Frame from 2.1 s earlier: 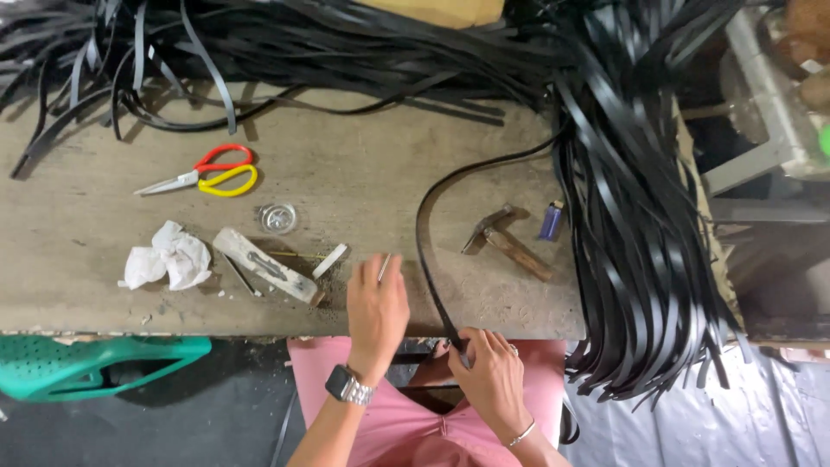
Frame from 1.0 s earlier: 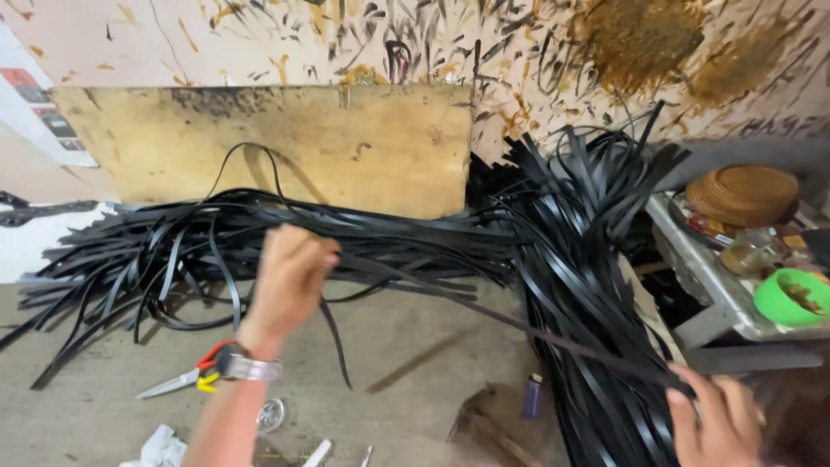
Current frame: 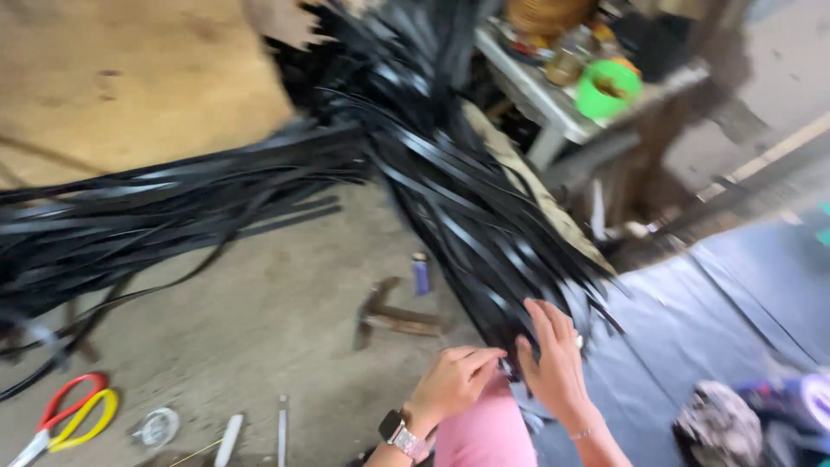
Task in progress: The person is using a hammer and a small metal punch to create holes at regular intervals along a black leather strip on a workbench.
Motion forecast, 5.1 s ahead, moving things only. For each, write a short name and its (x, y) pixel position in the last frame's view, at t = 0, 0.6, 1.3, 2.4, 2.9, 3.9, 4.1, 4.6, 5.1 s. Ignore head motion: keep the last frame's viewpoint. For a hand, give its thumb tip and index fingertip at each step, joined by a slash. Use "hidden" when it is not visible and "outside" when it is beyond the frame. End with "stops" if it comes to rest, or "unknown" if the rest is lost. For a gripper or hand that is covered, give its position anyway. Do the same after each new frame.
black leather strip: hidden (563, 330) (384, 281) (308, 295) (311, 295) (304, 301) stops
small metal punch: (283, 429) (283, 429) (283, 429) (288, 403) (312, 406) (313, 385) (309, 381) (321, 375) (324, 373)
left hand: (495, 364)/(506, 354) (520, 362)/(528, 359) (402, 466)/(408, 455) (290, 438)/(280, 429) (319, 431)/(333, 423) (329, 383)/(327, 380) (313, 376)/(319, 372) (326, 371)/(331, 367) (332, 370)/(337, 368)
right hand: (525, 338)/(529, 302) (565, 342)/(568, 345) (378, 258)/(367, 263) (357, 424)/(338, 378) (354, 427)/(340, 383) (351, 428)/(334, 376) (356, 423)/(334, 374) (351, 424)/(334, 374) (349, 426)/(335, 375)

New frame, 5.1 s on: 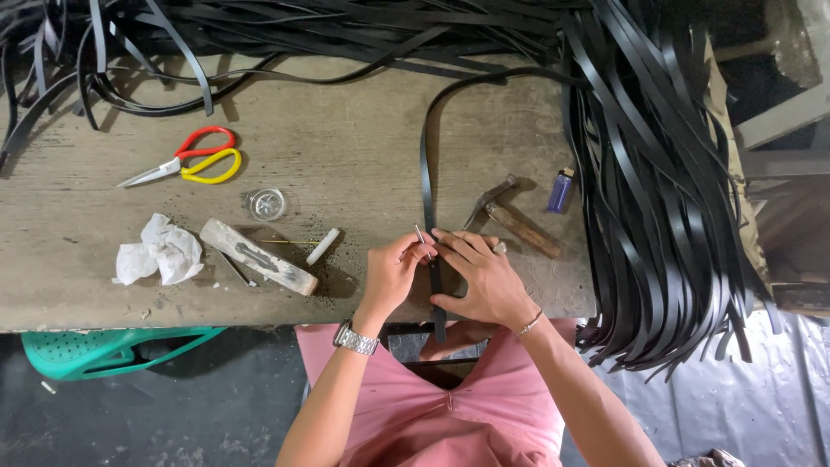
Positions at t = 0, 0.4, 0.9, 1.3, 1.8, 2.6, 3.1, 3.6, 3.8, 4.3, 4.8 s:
small metal punch: (423, 241) (426, 242) (434, 254) (436, 257) (437, 257) (434, 256) (407, 238) (420, 245) (421, 247) (432, 253) (437, 255)
wooden-handled hammer: (514, 222) (514, 222) (514, 222) (502, 234) (502, 262) (519, 229) (519, 229) (519, 229) (519, 229) (516, 228) (470, 262)
left hand: (431, 243)/(435, 243) (432, 244)/(436, 248) (442, 257)/(439, 264) (436, 259)/(441, 261) (440, 259)/(439, 266) (436, 259)/(439, 265) (408, 236)/(417, 244) (423, 246)/(428, 252) (426, 249)/(430, 256) (433, 258)/(434, 264) (436, 259)/(435, 261)
right hand: (428, 299)/(433, 248) (429, 300)/(433, 250) (499, 246)/(508, 216) (502, 246)/(520, 243) (501, 284)/(517, 289) (447, 267)/(445, 247) (430, 292)/(438, 260) (430, 294)/(437, 256) (430, 294)/(437, 256) (514, 241)/(536, 229) (472, 283)/(493, 281)

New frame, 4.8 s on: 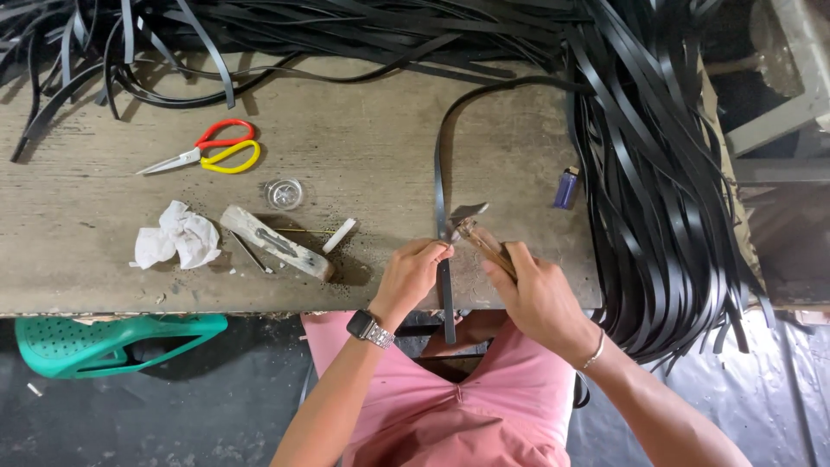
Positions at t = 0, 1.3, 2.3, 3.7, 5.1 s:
small metal punch: (450, 245) (416, 225) (439, 234) (448, 242) (432, 231)
wooden-handled hammer: (486, 246) (532, 222) stops
left hand: (449, 250)/(447, 252) (419, 226)/(427, 235) (445, 241)/(445, 246) (443, 245)/(449, 249) (437, 237)/(441, 243)
right hand: (487, 268)/(507, 267) (444, 278)/(449, 250) (447, 280)/(451, 245) (523, 235)/(541, 221) (442, 292)/(444, 241)

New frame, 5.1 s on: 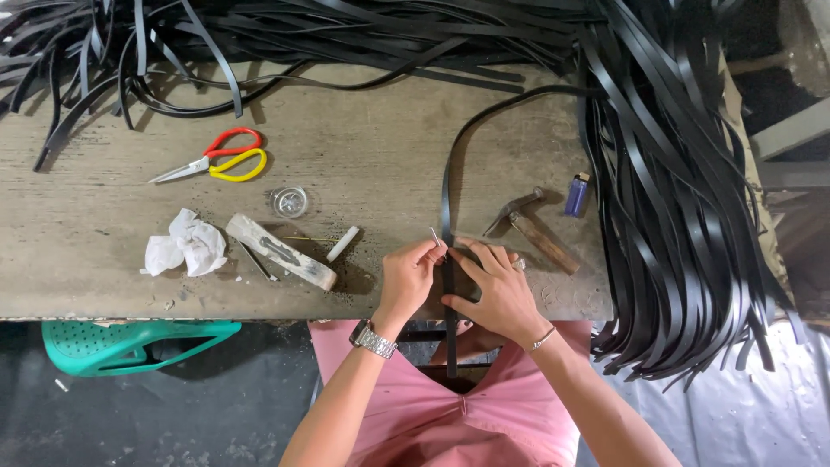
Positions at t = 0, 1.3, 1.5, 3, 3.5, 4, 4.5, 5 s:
small metal punch: (437, 241) (453, 250) (453, 250) (433, 236) (444, 244) stops
wooden-handled hammer: (534, 232) (529, 254) (495, 249) (531, 231) (531, 231) (518, 223) (518, 245) (527, 224)
right hand: (447, 303)/(449, 251) (506, 278)/(531, 287) (496, 271)/(517, 276) (443, 288)/(453, 258) (445, 286)/(453, 256) (513, 234)/(526, 242) (490, 260)/(504, 266) (522, 237)/(536, 218)

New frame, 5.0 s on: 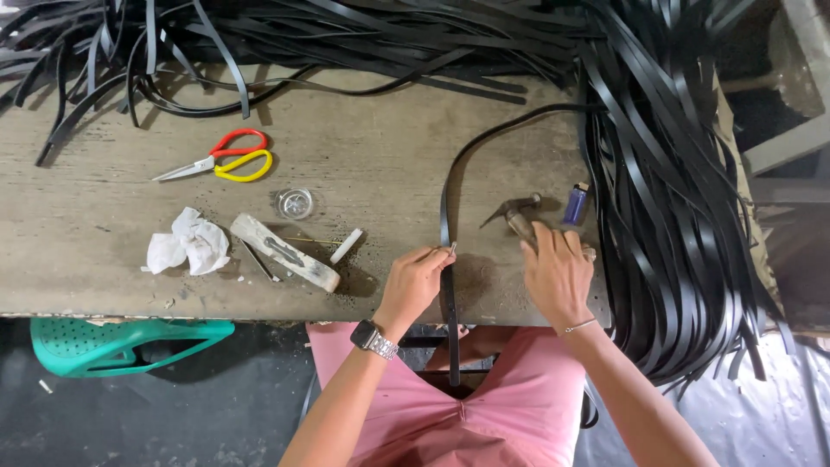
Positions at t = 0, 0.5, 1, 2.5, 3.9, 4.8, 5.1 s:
small metal punch: (453, 249) (434, 239) (434, 240) (449, 252) (432, 242) (441, 249) (446, 253)
wooden-handled hammer: (529, 232) (528, 237) (528, 237) (522, 248) (528, 234) (528, 234) (519, 237)
left hand: (450, 258)/(454, 257) (438, 253)/(448, 257) (442, 248)/(446, 256) (450, 259)/(451, 261) (437, 247)/(443, 252) (443, 257)/(449, 261) (449, 257)/(449, 258)
right hand: (524, 245)/(537, 227) (447, 279)/(450, 250) (443, 293)/(451, 260) (508, 271)/(523, 271) (448, 292)/(456, 269) (480, 263)/(481, 247) (513, 249)/(531, 243)

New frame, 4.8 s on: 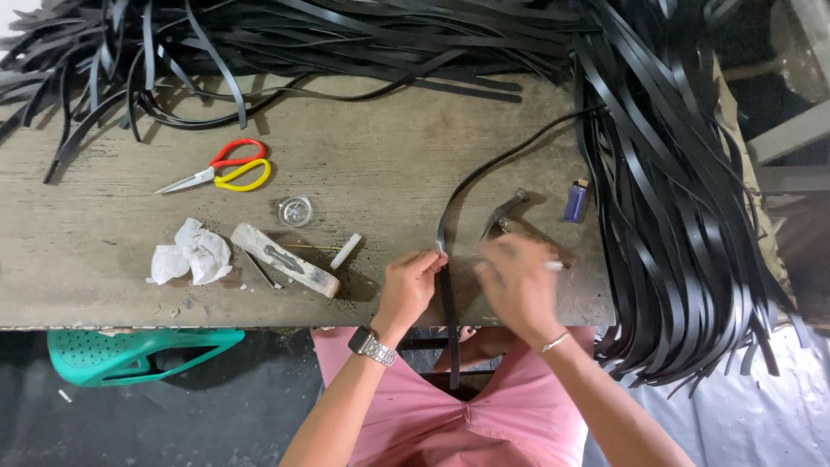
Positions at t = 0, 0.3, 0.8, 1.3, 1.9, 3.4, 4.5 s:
small metal punch: (440, 252) (445, 255) (448, 254) (447, 257) (418, 238) (437, 250) (439, 251)
wooden-handled hammer: (524, 232) (519, 236) (487, 255) (511, 242) (526, 242) stops
left hand: (442, 259)/(448, 263) (448, 259)/(448, 260) (446, 262)/(447, 264) (444, 260)/(448, 260) (426, 249)/(434, 254) (443, 254)/(449, 259) (446, 256)/(450, 261)
right hand: (480, 264)/(481, 248) (513, 248)/(532, 242) (483, 279)/(502, 283) (508, 259)/(526, 249) (448, 281)/(449, 259) (448, 301)/(447, 263) (447, 300)/(447, 260)

